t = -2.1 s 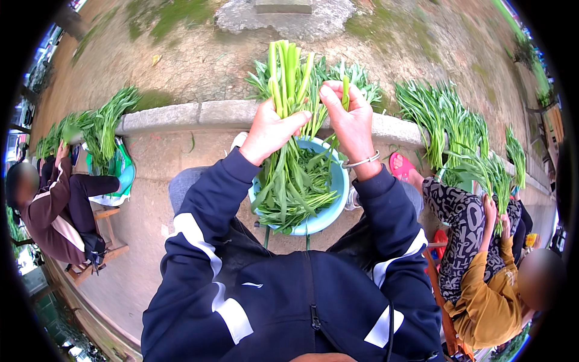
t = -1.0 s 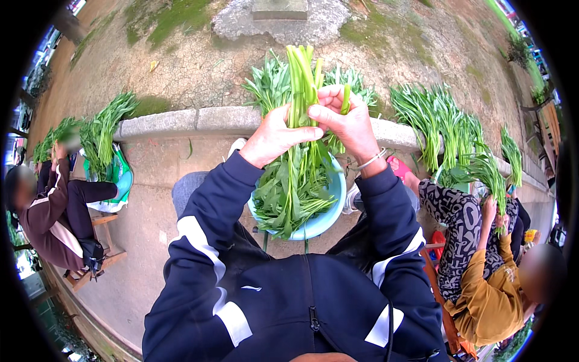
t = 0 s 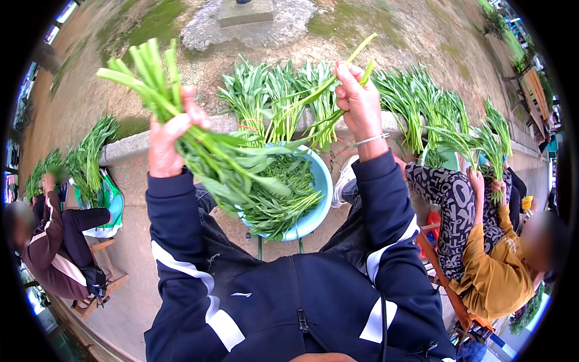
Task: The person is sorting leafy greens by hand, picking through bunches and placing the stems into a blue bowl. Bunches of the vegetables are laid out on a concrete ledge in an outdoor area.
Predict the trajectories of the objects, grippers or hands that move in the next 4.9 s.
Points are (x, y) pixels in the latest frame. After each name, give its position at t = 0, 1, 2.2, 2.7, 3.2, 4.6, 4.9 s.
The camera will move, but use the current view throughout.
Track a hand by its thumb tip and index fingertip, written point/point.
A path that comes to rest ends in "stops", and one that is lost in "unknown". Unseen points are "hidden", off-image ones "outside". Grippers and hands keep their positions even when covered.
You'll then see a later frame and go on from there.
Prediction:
bunch of leafy green stems: (193, 138) (242, 138) (233, 141) (245, 139) (254, 142) (179, 114) (260, 142)
small bunch of leafy green stems: (335, 113) (330, 105) (321, 142) (307, 120) (360, 108) (351, 102) (315, 120)
left hand: (185, 119)/(193, 88) (262, 139)/(262, 121) (252, 127)/(247, 113) (265, 123)/(263, 112) (278, 131)/(273, 115) (206, 99)/(196, 94) (285, 125)/(281, 115)
right hand: (339, 68)/(337, 66) (311, 94)/(311, 79) (290, 144)/(286, 133) (318, 76)/(300, 87) (360, 69)/(355, 73) (360, 67)/(363, 68) (316, 84)/(312, 80)

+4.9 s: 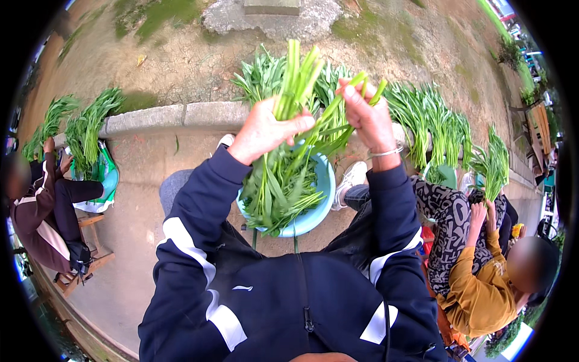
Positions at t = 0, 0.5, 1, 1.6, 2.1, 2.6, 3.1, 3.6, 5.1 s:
bunch of leafy green stems: (282, 136) (267, 112) (262, 116) (259, 113) (252, 113) (254, 111) (254, 114) (258, 134) (287, 127)
small bunch of leafy green stems: (339, 122) (367, 110) (348, 123) (350, 113) (346, 123) (352, 119) (356, 121) (339, 143) (329, 135)
left hand: (311, 122)/(306, 112) (291, 119)/(288, 108) (277, 123)/(274, 109) (278, 120)/(276, 107) (280, 115)/(273, 105) (274, 116)/(272, 101) (274, 115)/(272, 100) (284, 117)/(281, 108) (313, 131)/(302, 108)
right hand: (347, 88)/(341, 83) (341, 98)/(348, 72) (333, 113)/(332, 104) (331, 108)/(334, 104) (337, 96)/(338, 88) (333, 101)/(333, 90) (353, 93)/(354, 89) (310, 140)/(308, 128) (321, 97)/(319, 90)

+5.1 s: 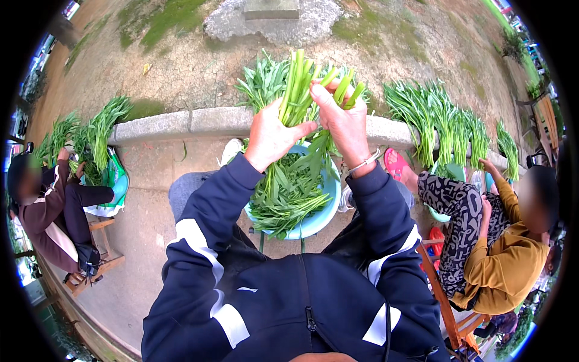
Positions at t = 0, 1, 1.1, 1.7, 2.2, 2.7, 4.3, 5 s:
bunch of leafy green stems: (288, 122) (225, 121) (213, 118) (251, 135) (268, 138) (276, 141) (273, 121) (288, 145)
small bunch of leafy green stems: (329, 127) (365, 119) (370, 121) (354, 130) (329, 134) (324, 133) (346, 131) (331, 131)
left hand: (314, 125)/(303, 104) (220, 75)/(219, 75) (203, 72)/(202, 73) (266, 104)/(275, 106) (288, 126)/(294, 123) (294, 129)/(301, 127) (294, 112)/(287, 103) (307, 104)/(310, 108)
right hand: (319, 90)/(317, 83) (406, 78)/(397, 70) (412, 80)/(404, 72) (361, 86)/(349, 85) (325, 89)/(318, 85) (321, 92)/(313, 93) (336, 95)/(337, 94) (330, 82)/(329, 77)

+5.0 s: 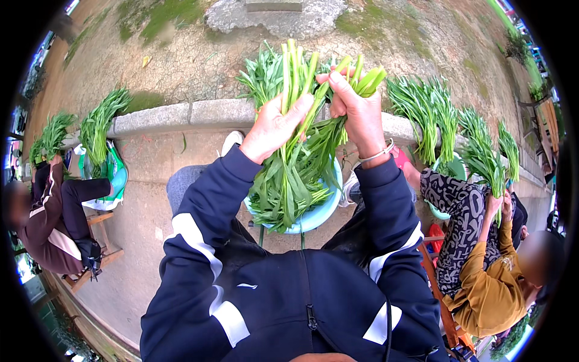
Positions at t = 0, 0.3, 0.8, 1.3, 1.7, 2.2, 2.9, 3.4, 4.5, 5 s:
bunch of leafy green stems: (289, 140) (275, 128) (216, 112) (232, 110) (266, 125) (277, 134) (285, 132) (269, 126) (220, 94) (277, 124)
small bunch of leafy green stems: (335, 127) (343, 123) (374, 119) (376, 128) (342, 123) (328, 132) (328, 132) (325, 131) (371, 130) (337, 133)
left hand: (310, 98)/(313, 102) (284, 81)/(290, 90) (181, 64)/(200, 63) (236, 76)/(251, 82) (258, 81)/(289, 97) (281, 87)/(302, 102) (301, 109)/(304, 109) (298, 113)/(290, 89) (247, 76)/(243, 75) (305, 113)/(302, 106)
right hand: (334, 76)/(333, 72) (353, 70)/(347, 65) (406, 74)/(404, 74) (385, 82)/(379, 79) (350, 84)/(336, 82) (312, 88)/(311, 87) (306, 90)/(315, 88) (301, 92)/(313, 88) (362, 90)/(369, 89) (324, 95)/(327, 88)

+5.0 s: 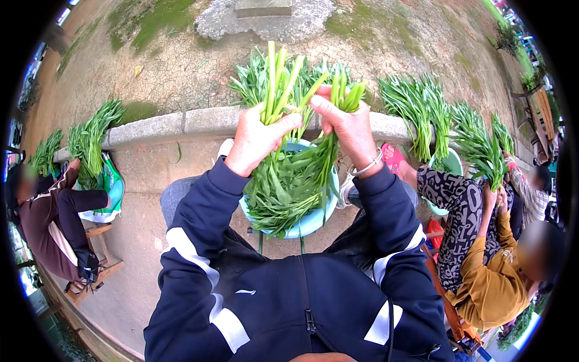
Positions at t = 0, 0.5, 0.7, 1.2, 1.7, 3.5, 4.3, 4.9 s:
bunch of leafy green stems: (271, 131) (263, 121) (258, 124) (251, 119) (231, 121) (272, 141) (276, 138) (236, 107)
small bunch of leafy green stems: (331, 138) (346, 114) (341, 116) (341, 118) (351, 136) (343, 132) (329, 133) (347, 119)
left hand: (298, 119)/(295, 112) (280, 133)/(283, 123) (278, 133)/(279, 126) (275, 127)/(274, 119) (259, 108)/(258, 104) (270, 93)/(300, 109) (277, 96)/(287, 95) (202, 80)/(212, 75)
right hand: (316, 100)/(319, 93) (330, 116)/(327, 107) (328, 120)/(326, 112) (322, 110)/(322, 102) (334, 114)/(332, 106) (333, 95)/(330, 95) (306, 106)/(305, 102) (359, 86)/(348, 73)

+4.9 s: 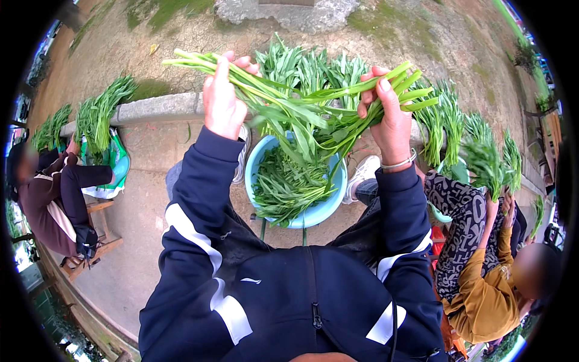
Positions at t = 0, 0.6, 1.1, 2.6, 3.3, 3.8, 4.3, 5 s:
bunch of leafy green stems: (253, 91) (229, 82) (238, 73) (245, 96) (276, 115) (276, 121) (278, 126) (261, 112)
small bunch of leafy green stems: (366, 113) (368, 113) (372, 119) (416, 144) (365, 112) (359, 114) (355, 119) (359, 123)
left hand: (221, 60)/(232, 55) (193, 55)/(200, 47) (217, 47)/(218, 39) (234, 56)/(252, 50) (295, 97)/(312, 105) (304, 105)/(313, 116) (304, 109)/(308, 122) (276, 78)/(291, 87)
right hand: (382, 81)/(372, 67) (387, 83)/(374, 70) (386, 89)/(373, 73) (479, 109)/(469, 96) (344, 92)/(339, 78) (335, 112)/(332, 103) (332, 114)/(330, 104) (340, 114)/(338, 107)

